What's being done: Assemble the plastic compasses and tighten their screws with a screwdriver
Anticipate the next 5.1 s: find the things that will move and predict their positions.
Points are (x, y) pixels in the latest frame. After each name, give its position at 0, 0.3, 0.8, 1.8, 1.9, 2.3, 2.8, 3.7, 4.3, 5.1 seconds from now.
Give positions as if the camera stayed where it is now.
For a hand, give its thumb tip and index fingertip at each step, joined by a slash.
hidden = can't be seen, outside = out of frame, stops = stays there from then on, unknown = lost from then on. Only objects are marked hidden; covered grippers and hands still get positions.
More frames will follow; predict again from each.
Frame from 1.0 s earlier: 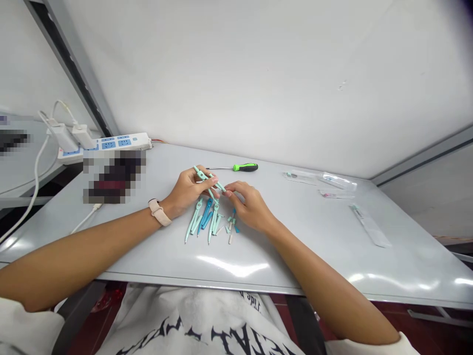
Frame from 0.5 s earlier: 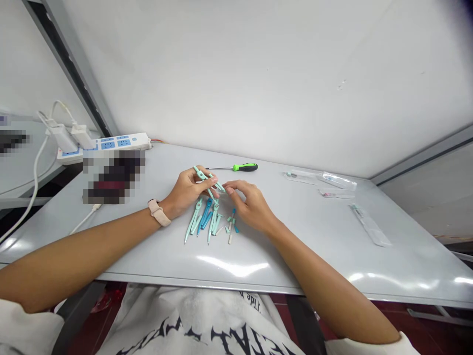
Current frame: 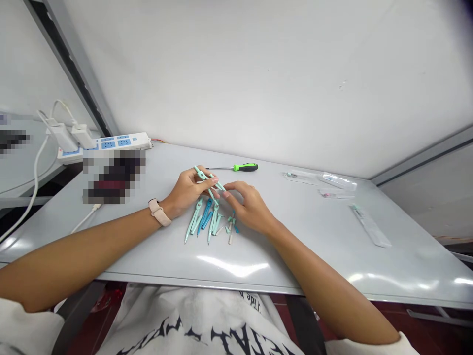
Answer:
mint green compass: (208, 181) (208, 181) (208, 181) (210, 181) (212, 180) (216, 175) (218, 175) (221, 191) (219, 195) (219, 194)
left hand: (225, 180)/(214, 179) (224, 179)/(213, 179) (225, 180)/(213, 179) (223, 179)/(216, 178) (223, 180)/(218, 178) (225, 184)/(223, 186) (226, 186)/(221, 186) (219, 185)/(210, 188) stops
right hand: (225, 192)/(222, 195) (227, 192)/(223, 197) (228, 192)/(224, 197) (230, 189)/(226, 194) (231, 187)/(228, 191) (232, 185)/(230, 189) (225, 193)/(224, 197) (228, 193)/(232, 204) (224, 201)/(227, 207) (211, 242)/(224, 223)

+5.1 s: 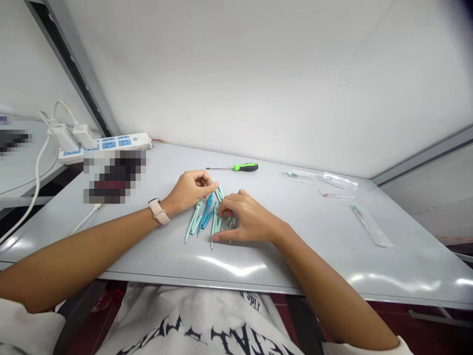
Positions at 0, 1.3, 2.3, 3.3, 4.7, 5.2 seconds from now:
mint green compass: (216, 224) (218, 201) (215, 175) (207, 175) (208, 175) (213, 178)
small white pencil insert: hidden (222, 231) (222, 231) (222, 231) (217, 218) (230, 184)
left hand: (223, 188)/(210, 189) (223, 177)/(213, 190) (223, 183)/(213, 182) (218, 174)/(204, 172) (217, 174)/(208, 172) (222, 179)/(218, 180)
right hand: (212, 242)/(224, 223) (214, 219)/(223, 205) (223, 207)/(231, 210) (224, 208)/(224, 213) (230, 212)/(229, 217) (241, 182)/(239, 184)

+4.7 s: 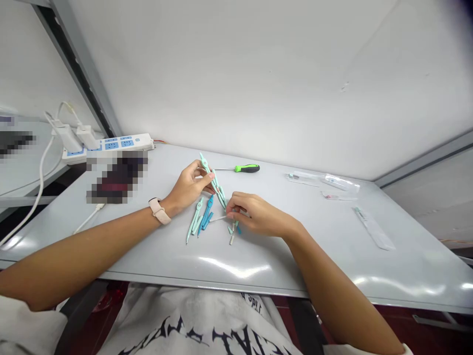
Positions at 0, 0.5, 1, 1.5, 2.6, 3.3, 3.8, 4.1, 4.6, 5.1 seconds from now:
mint green compass: (210, 176) (215, 179) (218, 185) (222, 188) (222, 188) (219, 181) (214, 179) (211, 182) stops
small white pencil insert: (219, 219) (232, 184) (234, 184) (232, 190) (228, 190) hidden hidden hidden hidden hidden
left hand: (219, 174)/(210, 173) (224, 180)/(220, 181) (227, 186)/(225, 188) (229, 193)/(227, 195) (233, 197)/(226, 197) (229, 188)/(218, 187) (227, 185)/(215, 183) (224, 182)/(213, 174) (225, 182)/(211, 176) (224, 185)/(211, 180)
right hand: (232, 213)/(231, 218) (243, 182)/(241, 185) (245, 180)/(242, 185) (240, 182)/(239, 177) (231, 190)/(228, 192) (228, 200)/(233, 206) (226, 213)/(231, 217) (226, 211)/(229, 216) (228, 210)/(229, 216) (226, 199)/(228, 206)

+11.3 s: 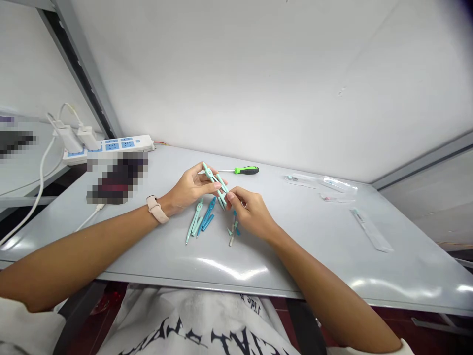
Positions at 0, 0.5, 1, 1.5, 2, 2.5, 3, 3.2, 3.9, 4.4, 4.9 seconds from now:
mint green compass: (214, 179) (220, 182) (226, 190) stops
mint green compass: (195, 220) (195, 220) (195, 220) (195, 220) (195, 220) (194, 212) (191, 207) (195, 197) (210, 205) (211, 204) (216, 191)
small white pencil insert: (232, 238) (232, 238) (232, 238) (232, 238) (232, 238) (231, 238) (231, 238) (225, 235) (225, 198) (225, 200) hidden
left hand: (223, 185)/(215, 176) (227, 192)/(224, 182) (218, 186)/(215, 185) (209, 194)/(198, 197) (209, 200)/(185, 204) (204, 193)/(188, 203) (201, 193)/(189, 199) (207, 186)/(196, 192) (223, 201)/(223, 197) (224, 202)/(223, 198) (225, 190)/(219, 184)
right hand: (229, 194)/(228, 207) (224, 195)/(226, 204) (232, 194)/(237, 206) (232, 194)/(239, 208) (229, 209)/(245, 218) (230, 245)/(240, 223) (230, 243)/(239, 224) (229, 233)/(238, 225) (228, 194)/(235, 199) (226, 199)/(234, 202) (231, 193)/(230, 180)

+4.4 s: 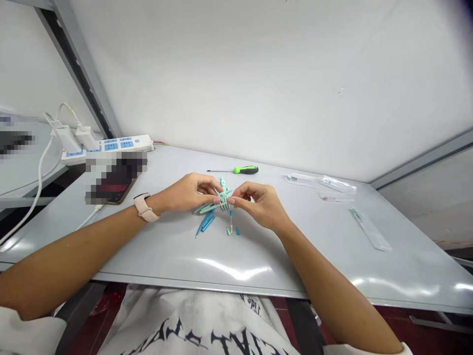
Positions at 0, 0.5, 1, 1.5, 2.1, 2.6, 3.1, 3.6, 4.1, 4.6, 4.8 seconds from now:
mint green compass: (211, 204) (216, 192) (216, 189) (216, 189) (217, 189) (214, 185) stops
left hand: (224, 202)/(223, 198) (225, 191)/(218, 184) (225, 191)/(216, 182) (225, 190)/(216, 182) (223, 190)/(216, 182) (220, 188)/(212, 178) (220, 187)/(209, 176) (219, 186)/(210, 176) (218, 186)/(210, 178) (219, 189)/(212, 175) (220, 187)/(215, 175)
right hand: (226, 199)/(234, 202) (231, 193)/(229, 180) (227, 198)/(222, 186) (227, 199)/(220, 194) (230, 198)/(220, 191) (223, 227)/(228, 228) (226, 233)/(232, 235) (228, 216)/(229, 220) (226, 209)/(219, 211) (227, 204)/(220, 208) (228, 204)/(221, 207)

